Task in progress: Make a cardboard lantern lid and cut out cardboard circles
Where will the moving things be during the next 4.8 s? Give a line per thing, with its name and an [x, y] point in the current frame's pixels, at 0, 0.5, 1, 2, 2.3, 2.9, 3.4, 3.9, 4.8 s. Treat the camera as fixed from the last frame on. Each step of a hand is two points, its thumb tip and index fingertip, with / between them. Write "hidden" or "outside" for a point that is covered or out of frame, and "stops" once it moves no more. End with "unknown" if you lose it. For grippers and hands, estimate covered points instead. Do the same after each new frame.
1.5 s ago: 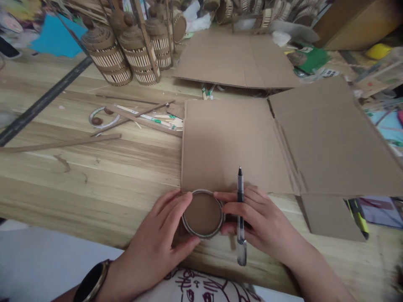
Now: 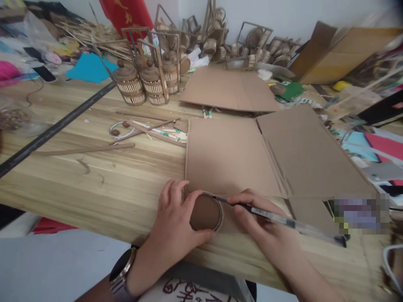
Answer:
black and clear pen: [268, 216] [239, 221] [249, 224] [227, 219] [234, 221] [260, 218] [246, 215] [242, 214] [238, 209]
left hand: [203, 228]/[201, 195] [203, 228]/[201, 195] [203, 229]/[201, 195] [204, 231]/[206, 211] [198, 225]/[227, 211] [213, 241]/[222, 220] [209, 225]/[216, 213] [203, 228]/[207, 195] [206, 230]/[202, 195]
right hand: [235, 204]/[228, 207] [215, 206]/[211, 210] [224, 206]/[223, 209] [223, 211]/[218, 212] [236, 207]/[223, 210] [239, 198]/[227, 192] [227, 200]/[220, 200] [229, 200]/[220, 200] [223, 206]/[217, 204]

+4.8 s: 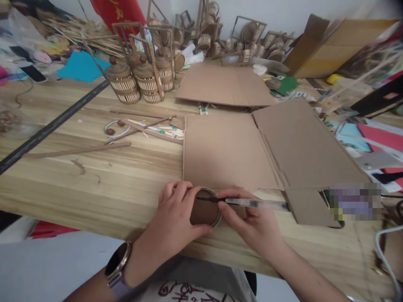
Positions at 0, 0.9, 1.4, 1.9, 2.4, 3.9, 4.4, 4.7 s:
black and clear pen: [236, 202] [237, 201] [241, 200] [235, 198] [231, 205] [235, 211] [232, 215] [233, 207]
right hand: [222, 200]/[216, 199] [218, 198]/[213, 199] [219, 196]/[213, 197] [217, 196]/[212, 196] [212, 203]/[207, 204] [216, 209]/[212, 215] [212, 212]/[207, 217] [213, 206]/[210, 209]

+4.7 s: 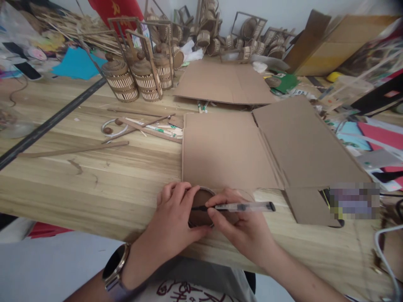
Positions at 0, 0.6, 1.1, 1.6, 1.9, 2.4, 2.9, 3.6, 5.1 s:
black and clear pen: [233, 207] [230, 208] [230, 207] [232, 199] [229, 199] [236, 196] [237, 194] [228, 189] [213, 183]
right hand: [213, 206]/[209, 209] [211, 209]/[207, 213] [212, 208]/[209, 215] [215, 205]/[213, 212] [211, 207]/[210, 213] [220, 205]/[218, 212] [224, 205]/[223, 211] [223, 201]/[222, 209] [212, 199]/[220, 208]

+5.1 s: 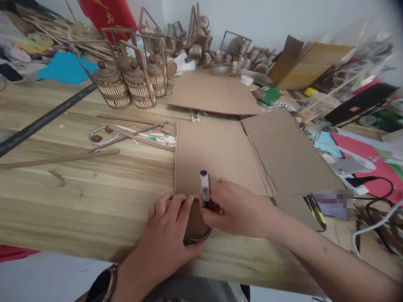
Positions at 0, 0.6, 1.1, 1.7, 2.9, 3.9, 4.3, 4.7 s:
black and clear pen: [206, 193] [251, 212] [227, 241] [233, 253] [239, 205] [204, 190] [197, 192] [192, 193]
right hand: [205, 209]/[213, 219] [228, 206]/[222, 210] [209, 220]/[202, 225] [219, 224]/[210, 229] [218, 208]/[217, 217] [200, 204]/[210, 214] [195, 205]/[202, 213] [192, 202]/[199, 206]

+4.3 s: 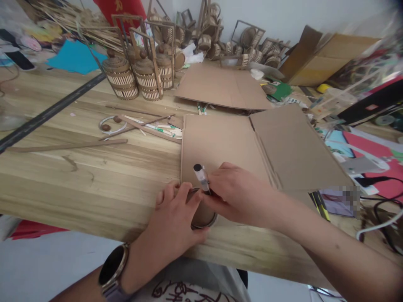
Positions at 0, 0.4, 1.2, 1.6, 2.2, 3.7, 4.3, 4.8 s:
black and clear pen: [203, 182] [198, 183] [256, 187] [234, 213] [248, 242] [230, 229] [228, 209] [219, 193]
left hand: [203, 225]/[201, 197] [202, 224]/[200, 198] [198, 222]/[198, 184] [194, 220]/[194, 179] [194, 221]/[194, 180] [195, 220]/[192, 181] [194, 220]/[194, 182] [196, 220]/[196, 184]
right hand: [201, 194]/[208, 201] [198, 191]/[205, 195] [229, 184]/[226, 191] [213, 207]/[207, 209] [229, 214]/[222, 219] [208, 220]/[203, 225] [212, 211]/[211, 221] [210, 201]/[211, 212]

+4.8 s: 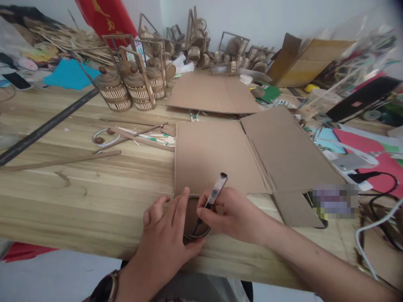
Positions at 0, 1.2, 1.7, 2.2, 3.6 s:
thin white tape ring: [195, 217] [237, 188] [294, 206] [361, 230] [314, 170]
black and clear pen: [211, 200] [279, 223] [341, 256] [387, 272] [330, 207]
large notched cardboard sheet: [251, 160] [251, 160] [251, 160] [251, 160] [252, 107]
left hand: [192, 229]/[189, 191] [145, 273]/[161, 260] unknown
right hand: [202, 209]/[204, 221] [255, 214]/[262, 236] [296, 236]/[304, 259] [354, 252]/[352, 255] [329, 199]/[317, 203]

